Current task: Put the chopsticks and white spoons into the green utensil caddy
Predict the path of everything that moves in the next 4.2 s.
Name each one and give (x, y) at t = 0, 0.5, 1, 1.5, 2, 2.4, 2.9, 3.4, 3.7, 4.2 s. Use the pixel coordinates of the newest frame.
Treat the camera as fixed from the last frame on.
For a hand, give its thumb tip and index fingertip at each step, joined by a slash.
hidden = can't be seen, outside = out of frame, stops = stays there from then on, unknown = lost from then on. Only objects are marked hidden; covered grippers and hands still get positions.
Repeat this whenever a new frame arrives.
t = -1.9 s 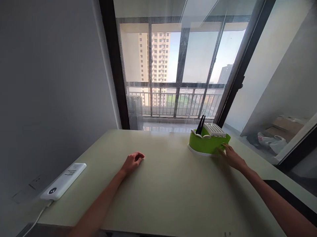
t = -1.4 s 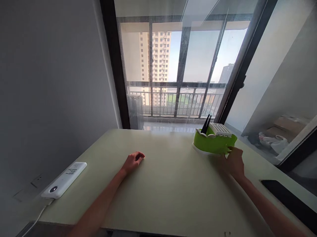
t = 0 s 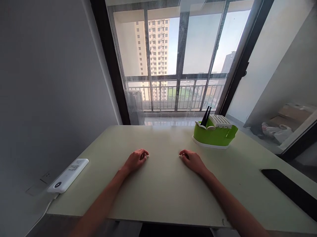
right hand: (183, 155)/(180, 156) (183, 155)/(180, 156) (183, 155)/(180, 156) (183, 155)/(180, 156) (183, 155)/(180, 156) (183, 155)/(180, 156) (183, 155)/(180, 156) (183, 155)/(180, 156) (184, 155)/(180, 156) (188, 152)/(185, 150)

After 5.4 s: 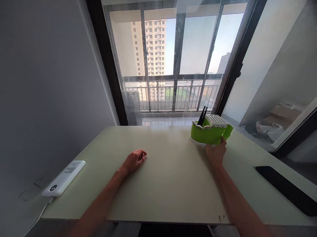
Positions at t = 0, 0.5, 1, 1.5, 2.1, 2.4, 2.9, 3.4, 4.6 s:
green utensil caddy: hidden hidden hidden (205, 134) (204, 134) (202, 134) (193, 135) (177, 141) (171, 144)
bunch of black chopsticks: hidden hidden hidden (199, 117) (199, 117) (197, 117) (187, 118) (168, 124) (162, 127)
bunch of white spoons: hidden hidden hidden (192, 125) (191, 125) (188, 125) (179, 126) (163, 134) (156, 137)

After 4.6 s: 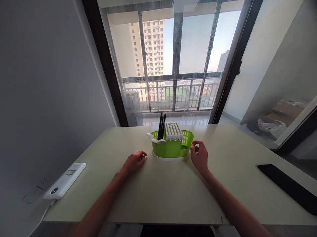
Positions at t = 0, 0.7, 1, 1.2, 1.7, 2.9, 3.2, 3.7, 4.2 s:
bunch of black chopsticks: (161, 128) (161, 128) (161, 128) (162, 126) (161, 125) (119, 143) (111, 166) (109, 170) (110, 170)
left hand: (144, 158)/(147, 157) (146, 121)/(147, 123) (164, 120)/(161, 118) (168, 120)/(164, 119) (166, 119)/(163, 119) (116, 126)/(116, 127) (122, 148)/(119, 148) (123, 156)/(119, 152) (130, 146)/(124, 144)

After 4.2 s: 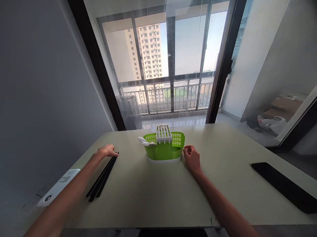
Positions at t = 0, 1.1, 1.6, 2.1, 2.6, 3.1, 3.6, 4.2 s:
bunch of black chopsticks: (103, 176) (98, 184) stops
bunch of white spoons: (146, 142) (151, 142) (148, 140) (123, 145) (119, 168) (120, 172) (121, 172) (121, 174)
left hand: (124, 151)/(118, 149) (157, 145)/(154, 143) (151, 132)/(146, 132) (126, 133)/(119, 141) (129, 152)/(119, 157) (130, 154)/(120, 159) (130, 155)/(121, 160) (131, 156)/(123, 161)

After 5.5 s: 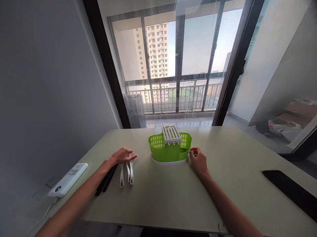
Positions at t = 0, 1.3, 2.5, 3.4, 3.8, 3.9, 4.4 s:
green utensil caddy: (170, 147) (170, 147) (145, 135) (130, 134) stops
left hand: (137, 156)/(130, 159) (138, 147)/(135, 145) (146, 135)/(143, 125) (142, 148)/(143, 142) (153, 167)/(151, 172) (154, 169)/(152, 173) (154, 169)/(153, 174)

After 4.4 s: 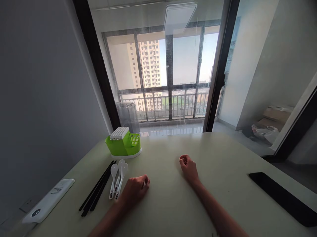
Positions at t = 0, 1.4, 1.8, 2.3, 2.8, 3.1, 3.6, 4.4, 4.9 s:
left hand: (148, 181)/(147, 187) (148, 181)/(146, 186) (148, 181)/(146, 186) (148, 181)/(146, 186) (148, 181)/(147, 186) (144, 186)/(142, 192) (99, 191)/(92, 185) (101, 188)/(91, 180) (99, 189)/(94, 185)

